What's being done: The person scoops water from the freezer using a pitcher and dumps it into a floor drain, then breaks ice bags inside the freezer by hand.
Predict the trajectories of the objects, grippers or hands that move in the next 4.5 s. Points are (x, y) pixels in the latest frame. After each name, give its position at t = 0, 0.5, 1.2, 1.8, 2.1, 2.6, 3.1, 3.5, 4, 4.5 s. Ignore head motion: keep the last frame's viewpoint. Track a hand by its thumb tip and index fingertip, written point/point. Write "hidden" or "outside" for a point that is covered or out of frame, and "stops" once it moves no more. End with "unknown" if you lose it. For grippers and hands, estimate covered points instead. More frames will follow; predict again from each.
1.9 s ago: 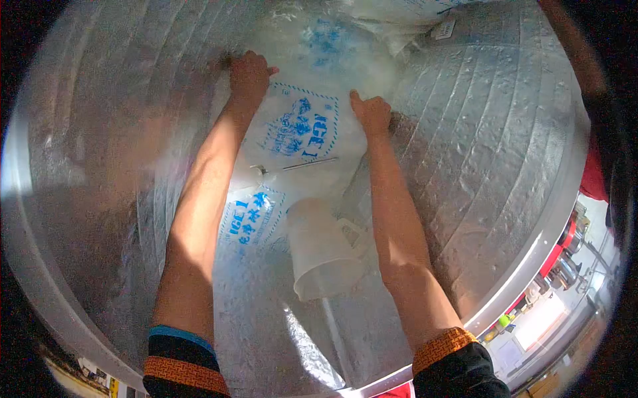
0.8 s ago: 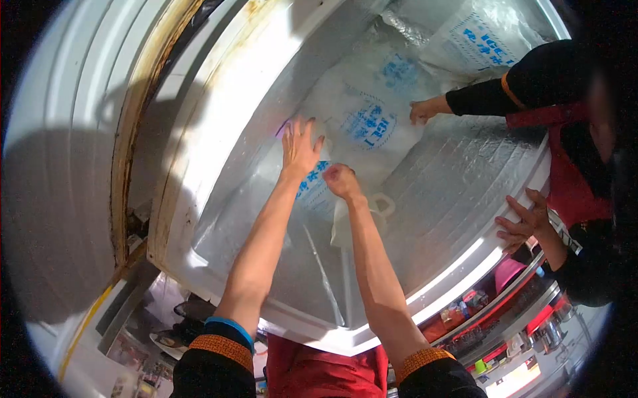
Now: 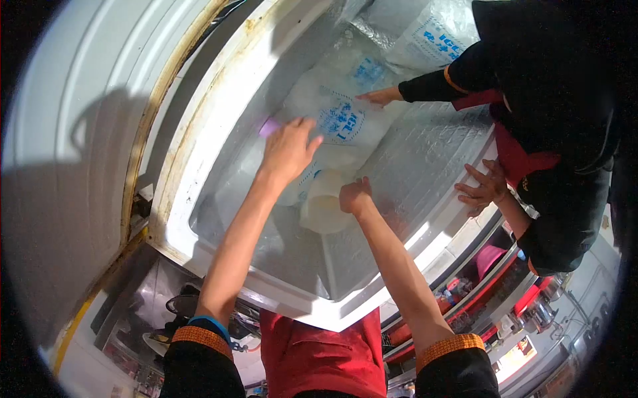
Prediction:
large translucent plastic pitcher: (327, 202) (320, 165) (361, 45) (366, 59) (385, 81) (380, 73) (356, 63) (389, 61) (416, 186) (403, 329)
left hand: (318, 137)/(311, 127) (274, 63)/(268, 27) (277, 63)/(269, 22) (278, 63)/(271, 20) (278, 65)/(277, 19) (277, 67)/(278, 20) (280, 61)/(275, 18) (281, 62)/(276, 19) (282, 72)/(278, 29) (400, 224)/(413, 201)
right hand: (346, 198)/(348, 195) (345, 179)/(349, 188) (361, 61)/(353, 72) (355, 59)/(362, 71) (360, 65)/(362, 76) (349, 69)/(353, 79) (366, 68)/(371, 84) (412, 88)/(405, 107) (462, 275)/(443, 275) (425, 371)/(424, 365)

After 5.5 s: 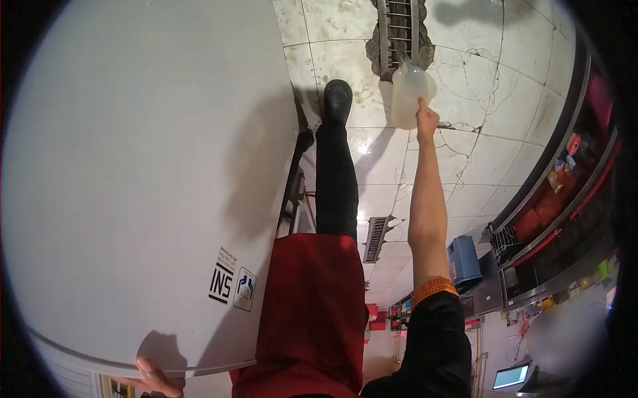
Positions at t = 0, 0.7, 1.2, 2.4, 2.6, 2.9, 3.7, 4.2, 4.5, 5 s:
large translucent plastic pitcher: (411, 95) (411, 90) (411, 94) outside outside outside (45, 67) hidden hidden (543, 263)
left hand: (143, 356)/(97, 358) (176, 348)/(122, 343) (150, 378)/(73, 322) unknown
right hand: (419, 98)/(416, 113) (410, 63)/(416, 77) (421, 62)/(420, 85) (88, 32)/(101, 25) (99, 33)/(112, 28) (100, 36)/(114, 33) (49, 73)/(61, 69) unknown

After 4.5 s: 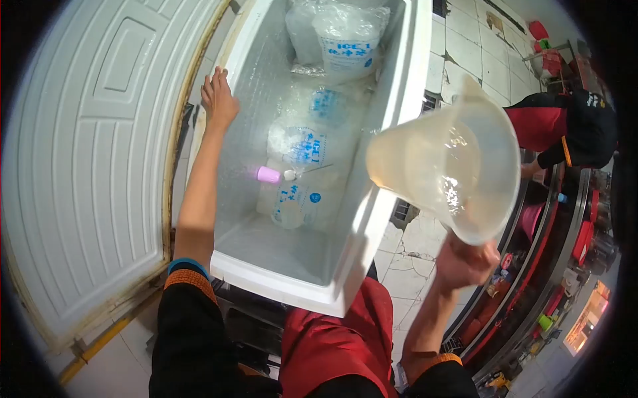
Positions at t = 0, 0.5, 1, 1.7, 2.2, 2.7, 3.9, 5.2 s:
large translucent plastic pitcher: (454, 167) (455, 237) (410, 233) (407, 225) (413, 226) (457, 195) (325, 97) (303, 99)
left hand: (241, 95)/(229, 71) (401, 193)/(377, 171) (327, 186)/(305, 176) (323, 207)/(294, 196) (396, 196)/(382, 169) (232, 101)/(212, 78) (231, 97)/(219, 69) (229, 96)/(214, 70)
right hand: (482, 247)/(470, 257) (455, 266)/(449, 272) (413, 238)/(409, 244) (412, 211)/(410, 220) (422, 212)/(417, 218) (474, 266)/(475, 252) (307, 108)/(312, 114) (326, 112)/(319, 120)

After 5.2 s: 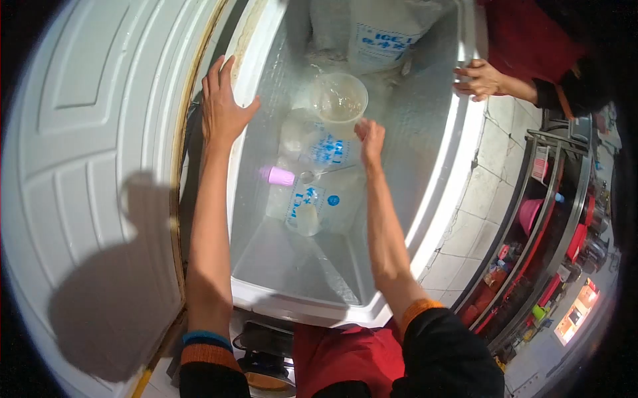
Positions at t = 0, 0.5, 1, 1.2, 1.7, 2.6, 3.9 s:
large translucent plastic pitcher: (339, 98) (454, 238) (475, 285) (450, 261) (416, 233) (410, 224) (494, 281)
left hand: (254, 95)/(233, 58) (311, 147)/(300, 122) (425, 263)/(417, 240) (428, 260)/(421, 238) (383, 278)/(365, 262) (403, 280)/(386, 270) (228, 160)/(195, 140)
right hand: (367, 117)/(357, 125) (485, 282)/(472, 290) (479, 313)/(471, 321) (451, 282)/(447, 290) (418, 239)/(415, 245) (416, 209)/(415, 215) (510, 344)/(497, 343)

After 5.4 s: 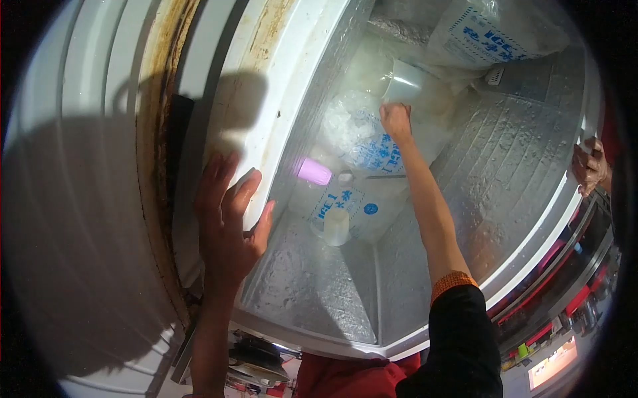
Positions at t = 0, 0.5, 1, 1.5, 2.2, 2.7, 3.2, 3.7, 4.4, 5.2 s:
large translucent plastic pitcher: (411, 84) (395, 75) (394, 73) (516, 231) (493, 315) (450, 266) (442, 263) (457, 262) (475, 373) (372, 252)
ice bag with blue print: (365, 139) (365, 139) (365, 139) (365, 139) (365, 139) (365, 139) (365, 139) (365, 139) (365, 139) (379, 143)
left hand: (265, 204)/(257, 176) (265, 206)/(257, 177) (265, 212)/(257, 189) (267, 230)/(262, 215) (287, 230)/(285, 211) (300, 213)/(300, 194) (294, 204)/(287, 183) (285, 206)/(280, 188) (348, 236)/(349, 226) (360, 123)/(360, 106)
right hand: (381, 107)/(386, 111) (369, 92)/(378, 101) (425, 103)/(422, 121) (513, 330)/(492, 332) (488, 343)/(479, 347) (456, 265)/(451, 271) (451, 252)/(448, 260) (470, 253)/(468, 264) outside/(483, 397) (401, 239)/(399, 244)

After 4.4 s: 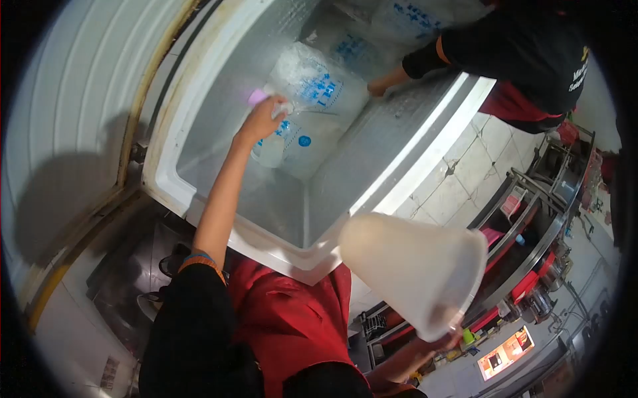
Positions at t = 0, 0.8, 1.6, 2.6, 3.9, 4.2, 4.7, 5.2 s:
large translucent plastic pitcher: (419, 271) (302, 167) stops
left hand: (281, 110)/(283, 101) (306, 61)/(309, 49) (320, 56)/(307, 51) (310, 56)/(303, 56) (355, 80)/(351, 80) (352, 78)/(354, 77) (364, 86)/(367, 89) (365, 91)/(367, 88)
right hand: (450, 314)/(441, 306) (327, 142)/(325, 150) (360, 84)/(366, 85) (362, 82)/(363, 84) (359, 83)/(358, 80) (361, 84)/(369, 85) (354, 89)/(361, 88) (351, 93)/(368, 104)

